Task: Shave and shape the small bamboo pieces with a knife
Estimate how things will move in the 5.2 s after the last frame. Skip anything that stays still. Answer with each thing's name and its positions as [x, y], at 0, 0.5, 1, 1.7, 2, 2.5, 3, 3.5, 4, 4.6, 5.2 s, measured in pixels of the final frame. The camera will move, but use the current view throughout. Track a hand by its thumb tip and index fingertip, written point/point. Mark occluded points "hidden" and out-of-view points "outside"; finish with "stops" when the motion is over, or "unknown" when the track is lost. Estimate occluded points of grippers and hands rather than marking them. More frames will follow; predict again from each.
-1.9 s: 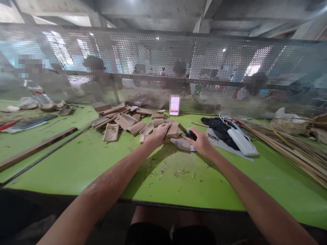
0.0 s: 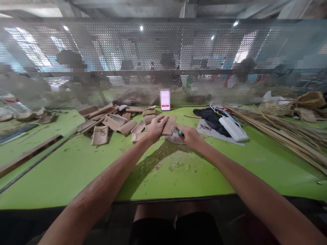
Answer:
small curved bamboo piece: [169, 125] [169, 126] [181, 135] [171, 126] [171, 126] [171, 128] [169, 130] [171, 132] [168, 126] [174, 129] [172, 130]
knife with green and black handle: [179, 132] [180, 131] [192, 122] [181, 132] [181, 130] [182, 130] [183, 128] [186, 122] [178, 133] [184, 127] [184, 128]
left hand: [170, 116]/[171, 119] [171, 116]/[172, 119] [183, 124]/[184, 127] [171, 116]/[170, 119] [171, 116]/[172, 119] [174, 117]/[174, 121] [174, 121]/[174, 124] [176, 122]/[175, 125] [168, 115]/[168, 118] [173, 116]/[173, 120] [174, 118]/[174, 123]
right hand: [180, 134]/[176, 131] [181, 132]/[177, 132] [191, 124]/[188, 122] [182, 133]/[179, 132] [183, 132]/[180, 131] [184, 130]/[180, 129] [186, 129]/[182, 127] [189, 125]/[185, 124] [176, 135]/[178, 135] [186, 128]/[184, 129] [183, 128]/[181, 131]

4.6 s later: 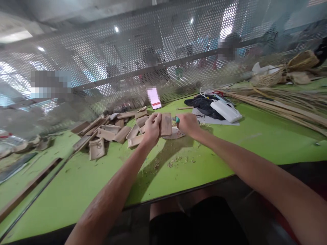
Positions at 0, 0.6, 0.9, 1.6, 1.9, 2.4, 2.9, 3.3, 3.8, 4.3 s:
small curved bamboo piece: [166, 125] [165, 126] [165, 125] [164, 124] [163, 124] [171, 127] [165, 126] [171, 129] [159, 122] [161, 123]
knife with green and black handle: [177, 120] [177, 121] [178, 119] [184, 112] [175, 123] [183, 113] [177, 120] [185, 114] [173, 129] [173, 129]
left hand: [162, 112]/[163, 115] [163, 114]/[166, 119] [162, 114]/[164, 119] [162, 113]/[162, 120] [159, 113]/[160, 119] [167, 114]/[168, 121] [162, 113]/[164, 120] [168, 114]/[168, 122] [156, 112]/[159, 119] [155, 113]/[159, 117]
right hand: [178, 121]/[177, 122] [175, 121]/[175, 124] [179, 120]/[178, 122] [185, 114]/[183, 114] [177, 125]/[175, 126] [185, 116]/[184, 118] [179, 120]/[178, 122] [187, 116]/[185, 118] [173, 131]/[174, 133] [172, 132]/[174, 134]

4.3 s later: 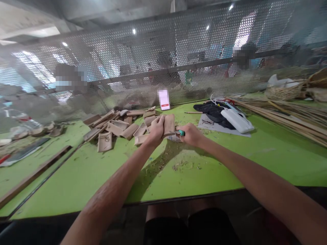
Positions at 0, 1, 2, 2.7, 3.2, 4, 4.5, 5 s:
small curved bamboo piece: [169, 125] [165, 140] [159, 144] [159, 143] [160, 144] [163, 133] hidden hidden
knife with green and black handle: [180, 133] [179, 145] [175, 152] [170, 154] [180, 156] [175, 139] [175, 146] [175, 144]
left hand: [165, 114]/[168, 119] [172, 120]/[168, 128] [167, 124]/[163, 130] [166, 123]/[162, 131] [166, 122]/[162, 129] [159, 117]/[167, 128] unknown
right hand: [179, 135]/[182, 138] [175, 153]/[183, 151] [170, 156]/[177, 151] [168, 159]/[177, 154] [178, 160]/[185, 155] [172, 142]/[174, 142] [176, 145]/[176, 147] [177, 141]/[176, 145]

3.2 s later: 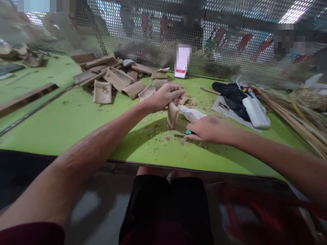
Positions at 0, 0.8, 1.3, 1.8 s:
small curved bamboo piece: [173, 114] [177, 104] hidden hidden
knife with green and black handle: [188, 133] [189, 115] [188, 122] [189, 120]
left hand: [189, 91]/[181, 99] [180, 83]/[184, 100] unknown
right hand: [186, 136]/[194, 134] [186, 117]/[187, 117] [189, 121]/[188, 123] [193, 118]/[189, 121]

